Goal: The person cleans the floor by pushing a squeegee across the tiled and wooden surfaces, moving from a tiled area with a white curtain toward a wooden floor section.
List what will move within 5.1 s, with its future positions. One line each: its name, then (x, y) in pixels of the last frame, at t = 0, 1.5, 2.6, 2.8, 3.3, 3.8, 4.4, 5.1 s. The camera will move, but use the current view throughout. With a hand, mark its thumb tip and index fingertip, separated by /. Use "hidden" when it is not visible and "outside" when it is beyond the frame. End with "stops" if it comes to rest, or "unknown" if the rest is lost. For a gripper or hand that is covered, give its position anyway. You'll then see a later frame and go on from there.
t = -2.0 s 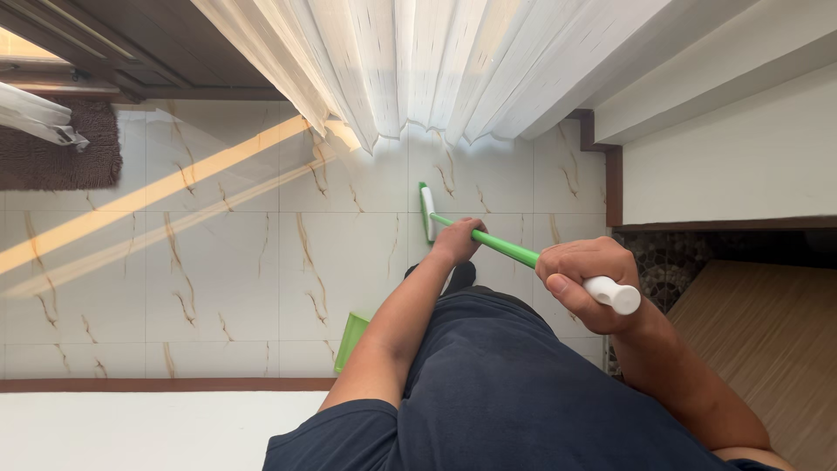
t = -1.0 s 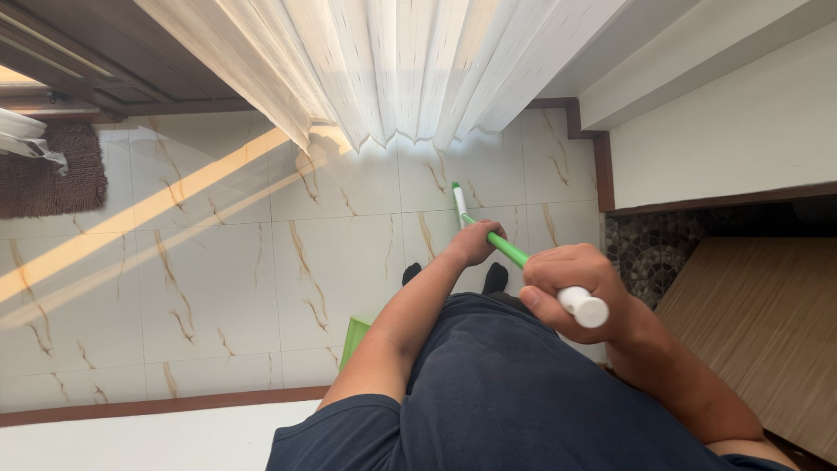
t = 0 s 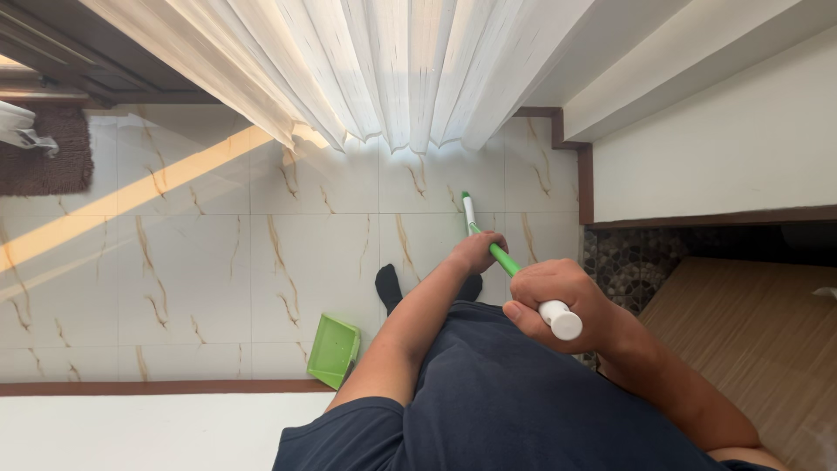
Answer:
green and white long-handled floor squeegee: (500, 255) (493, 250) (559, 257) (541, 257) (535, 254) (496, 258) (488, 265) (536, 268)
left hand: (497, 254)/(501, 251) (482, 248)/(483, 246) (539, 253)/(541, 251) (521, 256)/(523, 252) (521, 253)/(524, 249) (487, 253)/(490, 252) (484, 263)/(485, 261) (523, 264)/(525, 262)
right hand: (509, 307)/(544, 319) (576, 294)/(610, 314) (616, 315)/(650, 326) (612, 303)/(646, 316) (602, 307)/(635, 324) (564, 308)/(591, 327) (530, 309)/(562, 330) (588, 321)/(616, 339)

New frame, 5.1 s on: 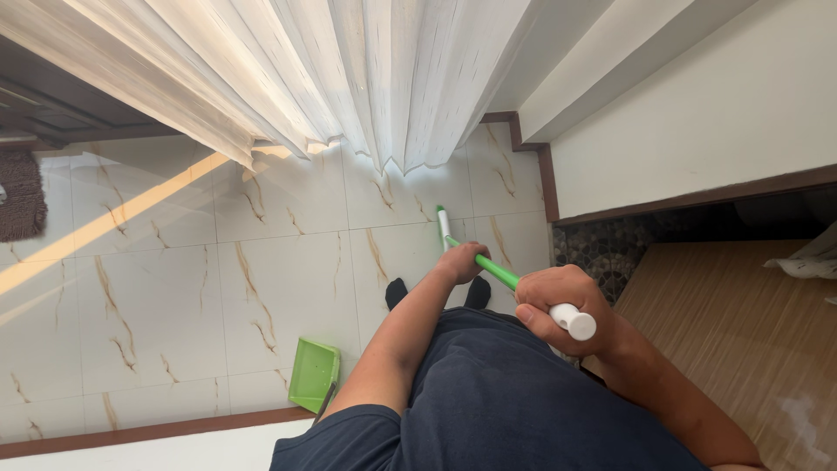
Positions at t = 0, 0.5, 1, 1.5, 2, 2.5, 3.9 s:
green and white long-handled floor squeegee: (488, 264) (519, 257) (513, 258) (560, 255) (558, 251) (600, 253) (582, 245)
left hand: (484, 263)/(486, 261) (508, 260)/(510, 255) (496, 261)/(498, 258) (541, 258)/(542, 254) (527, 254)/(527, 252) (567, 256)/(569, 253) (556, 249)/(557, 246)
right hand: (521, 309)/(550, 323) (592, 299)/(625, 315) (594, 292)/(626, 304) (622, 310)/(661, 318) (672, 278)/(701, 294) (683, 299)/(720, 307) (686, 285)/(717, 301)

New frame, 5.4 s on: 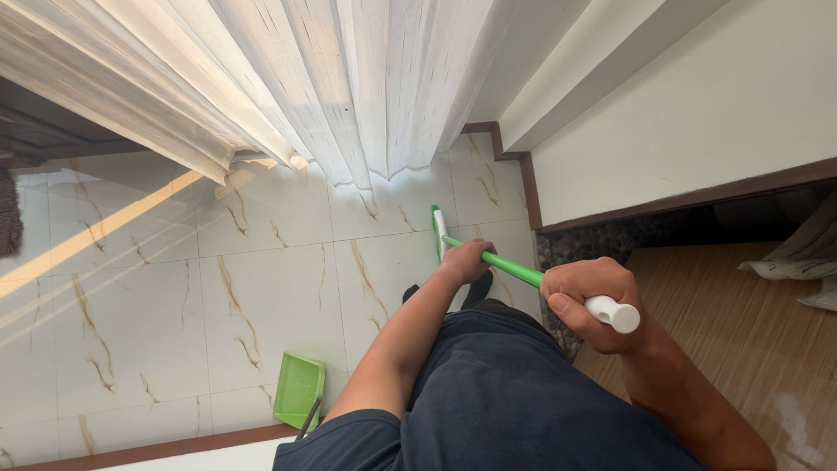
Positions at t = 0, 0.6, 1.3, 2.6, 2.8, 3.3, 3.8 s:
green and white long-handled floor squeegee: (496, 260) (504, 240) (510, 226) (537, 212) (523, 218) (552, 206) (538, 209)
left hand: (489, 263)/(492, 258) (487, 244)/(489, 242) (492, 236)/(492, 234) (522, 225)/(524, 221) (505, 232)/(506, 228) (531, 220)/(533, 216) (511, 224)/(512, 221)
right hand: (554, 297)/(589, 317) (582, 257)/(604, 273) (592, 235)/(618, 246) (608, 222)/(635, 235) (596, 219)/(624, 230) (645, 213)/(674, 224) (639, 207)/(671, 215)

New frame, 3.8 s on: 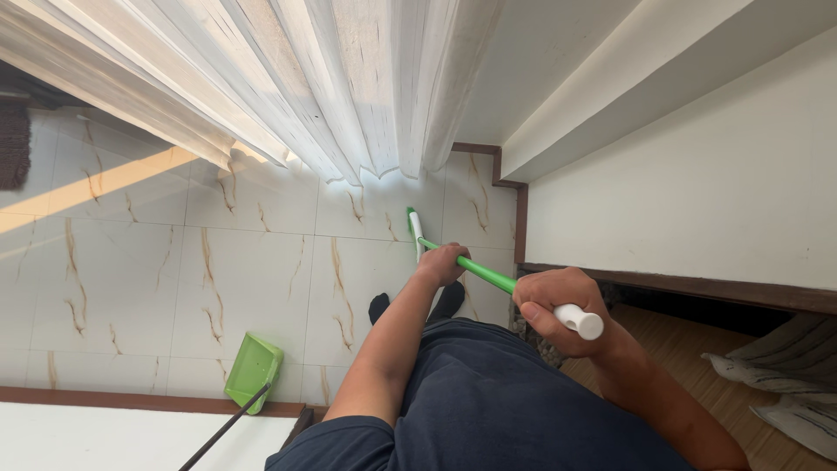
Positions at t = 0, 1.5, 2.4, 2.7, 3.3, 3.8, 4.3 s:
green and white long-handled floor squeegee: (471, 266) (514, 249) (483, 224) (478, 209) (457, 209) (461, 208) (440, 200)
left hand: (463, 266)/(466, 263) (498, 253)/(500, 249) (479, 238)/(481, 235) (473, 225)/(476, 223) (457, 226)/(460, 224) (473, 225)/(476, 224) (449, 217)/(453, 215)
right hand: (526, 306)/(556, 322) (583, 277)/(606, 295) (519, 230)/(542, 248) (531, 210)/(563, 234) (481, 214)/(501, 230) (439, 223)/(469, 235) (451, 203)/(479, 223)

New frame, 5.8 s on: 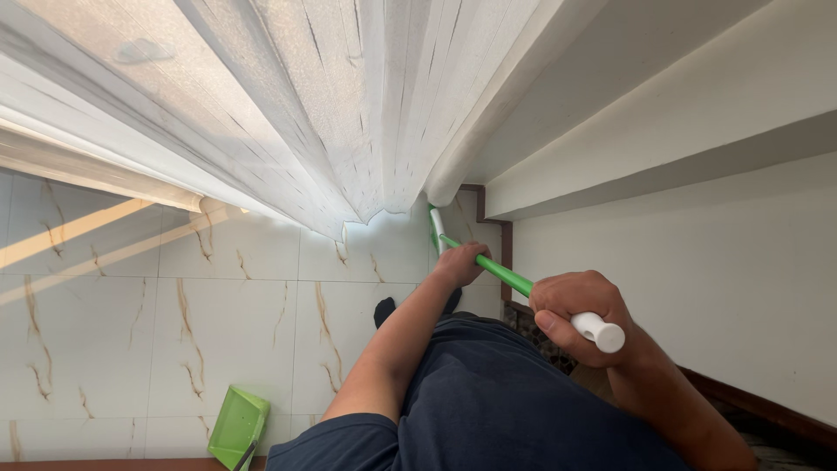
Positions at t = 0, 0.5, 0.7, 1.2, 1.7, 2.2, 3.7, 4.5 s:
green and white long-handled floor squeegee: (490, 266) (486, 257) (492, 249) (487, 246) (505, 251) (464, 260) (404, 293) (392, 309)
left hand: (484, 265)/(486, 261) (479, 259)/(480, 254) (482, 254)/(484, 249) (480, 252)/(482, 247) (499, 255)/(501, 250) (460, 259)/(461, 256) (411, 281)/(414, 278) (403, 293)/(406, 288)
right hand: (543, 317)/(571, 331) (536, 299)/(564, 308) (562, 280)/(595, 298) (531, 277)/(557, 288) (545, 293)/(570, 307) (518, 296)/(545, 314) (437, 354)/(466, 374) (409, 378)/(439, 397)

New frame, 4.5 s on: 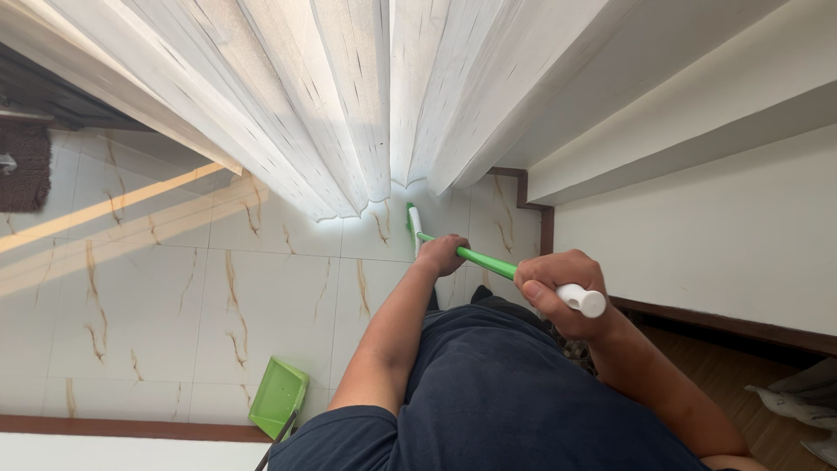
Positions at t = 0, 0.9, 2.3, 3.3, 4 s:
green and white long-handled floor squeegee: (471, 256) (499, 267) (537, 305) (530, 298) (547, 308)
left hand: (465, 256)/(466, 253) (486, 264)/(486, 261) (513, 297)/(513, 290) (502, 287)/(504, 283) (520, 299)/(520, 293)
right hand: (528, 286)/(557, 304) (582, 305)/(608, 328) (621, 347)/(627, 369) (624, 350)/(639, 373) (641, 354)/(659, 378)

